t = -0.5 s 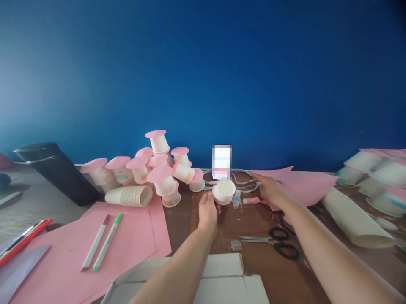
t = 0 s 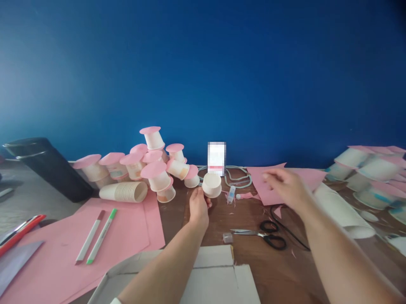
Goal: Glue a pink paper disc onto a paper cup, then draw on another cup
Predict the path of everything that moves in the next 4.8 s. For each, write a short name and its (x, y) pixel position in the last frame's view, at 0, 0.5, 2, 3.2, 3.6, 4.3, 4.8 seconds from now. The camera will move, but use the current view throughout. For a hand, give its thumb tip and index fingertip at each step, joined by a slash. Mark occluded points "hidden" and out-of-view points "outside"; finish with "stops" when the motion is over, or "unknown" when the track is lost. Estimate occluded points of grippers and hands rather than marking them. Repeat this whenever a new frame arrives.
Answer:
blue and white glue tube: (232, 194) (232, 194) hidden (243, 194) (248, 190) stops
small white glue tip: (239, 196) (238, 197) (235, 179) hidden hidden (232, 193) (233, 190)
left hand: (204, 187)/(204, 191) (198, 187)/(198, 192) (206, 199)/(199, 186) (217, 202)/(227, 195) (218, 203)/(227, 195) (230, 202)/(227, 193) (229, 195)/(228, 194)
right hand: (264, 175)/(261, 173) (245, 193)/(246, 196) (233, 185)/(234, 183) (238, 196)/(241, 198) (239, 191)/(240, 195) (233, 194)/(230, 191) (236, 190)/(232, 187)

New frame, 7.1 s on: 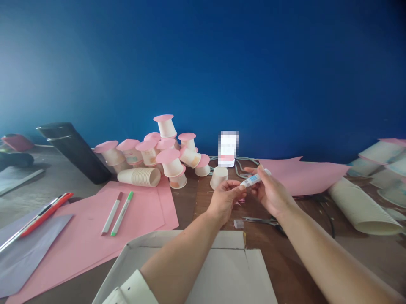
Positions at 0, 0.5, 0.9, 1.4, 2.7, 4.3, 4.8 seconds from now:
blue and white glue tube: (253, 180) (255, 179) (256, 180) (255, 182) (251, 184) hidden (241, 190)
left hand: (245, 185)/(239, 184) (247, 186)/(242, 184) (248, 189)/(245, 187) (250, 189)/(246, 187) (247, 184)/(240, 186) (239, 178)/(234, 182) (230, 175)/(235, 177)

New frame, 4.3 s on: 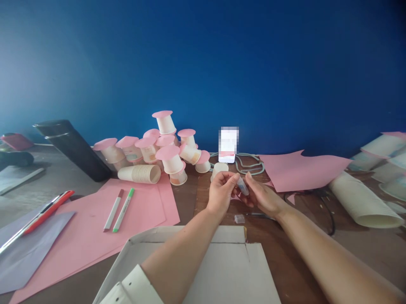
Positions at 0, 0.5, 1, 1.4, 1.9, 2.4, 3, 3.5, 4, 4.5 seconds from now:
blue and white glue tube: hidden (241, 185) (259, 173) (253, 176) (247, 177) (243, 179) (243, 183) (249, 174) (253, 175) (247, 179)
clear glue cap: (239, 219) (239, 219) (239, 197) (238, 181) (238, 175) (236, 177) (239, 182) (244, 169) (248, 172) (243, 176)
small white glue tip: hidden (239, 176) (261, 164) (251, 168) hidden hidden hidden hidden hidden hidden
left hand: (239, 174)/(235, 178) (230, 171)/(236, 173) (242, 225)/(240, 219) (238, 184)/(237, 184) (239, 177)/(238, 171) (239, 178)/(236, 172) (242, 181)/(236, 179) (227, 170)/(221, 163) (228, 178)/(209, 164) (228, 181)/(212, 167)

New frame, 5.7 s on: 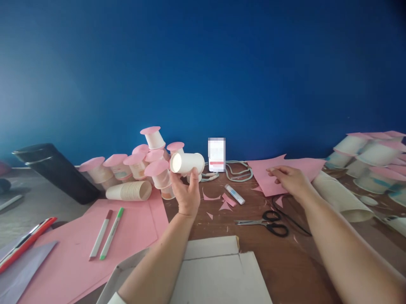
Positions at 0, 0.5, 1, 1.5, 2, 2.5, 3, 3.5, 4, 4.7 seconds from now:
white paper cup: (188, 163) (223, 181) (222, 181) (218, 180) (214, 179) (216, 190) (214, 188) (214, 188) (214, 188) (222, 183)
cut pink paper sheet: (286, 173) (285, 175) (284, 164) (288, 172) stops
white and light blue marker: hidden hidden (271, 184) (265, 183) (268, 174) (257, 181) (252, 189) (258, 188) (254, 187) (246, 179)
light blue marker cap: hidden hidden (258, 181) (259, 182) (257, 188) (238, 186) (230, 194) (239, 200) (241, 211) (244, 227)
left hand: (195, 170)/(183, 166) (224, 190)/(210, 170) (223, 190)/(209, 171) (219, 186)/(206, 171) (217, 183)/(203, 172) (223, 198)/(216, 182) (235, 200)/(230, 190) (241, 203)/(232, 204) (252, 229)/(244, 221) (213, 190)/(223, 200)
right hand: (270, 168)/(268, 171) (294, 180)/(297, 191) (282, 178)/(278, 175) (271, 185)/(270, 188) (267, 173)/(265, 174) (255, 180)/(254, 176) (244, 192)/(241, 187) (254, 184)/(250, 189) (241, 185)/(243, 178) (233, 181)/(239, 174)

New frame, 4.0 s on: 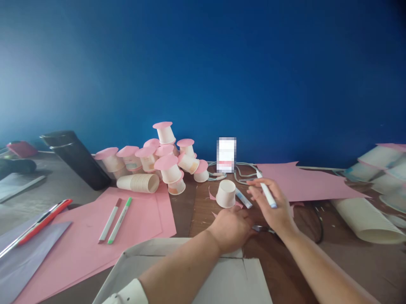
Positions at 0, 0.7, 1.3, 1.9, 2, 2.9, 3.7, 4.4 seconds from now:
white paper cup: (226, 193) (236, 184) (250, 184) (226, 178) (223, 178) (236, 186) (224, 180) (223, 181)
white and light blue marker: (266, 192) (257, 183) (267, 185) (271, 186) (272, 190) (263, 191) (254, 213) (255, 209)
light blue marker cap: (249, 215) (251, 231) (251, 231) (251, 231) (251, 231) (251, 231) hidden hidden
left hand: (259, 235)/(251, 226) (222, 189)/(231, 201) (218, 182)/(232, 188) (222, 190)/(222, 189) (222, 191)/(222, 189) (238, 196)/(240, 199) (226, 193)/(228, 193) (228, 193)/(230, 194)
right hand: (252, 188)/(254, 181) (243, 183)/(250, 176) (256, 185)/(260, 172) (260, 185)/(262, 173) (262, 186)/(261, 175) (251, 184)/(255, 179) (239, 204)/(236, 194) (240, 201)/(238, 194)

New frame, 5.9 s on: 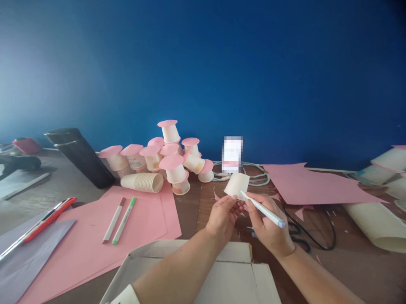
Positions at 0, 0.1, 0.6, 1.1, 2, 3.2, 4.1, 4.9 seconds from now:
right hand: (249, 204)/(248, 195) (249, 204)/(248, 194) (249, 203)/(247, 194) (249, 204)/(248, 195) (248, 204)/(246, 197) (244, 207)/(242, 201) (250, 203)/(249, 194) (248, 204)/(247, 195)

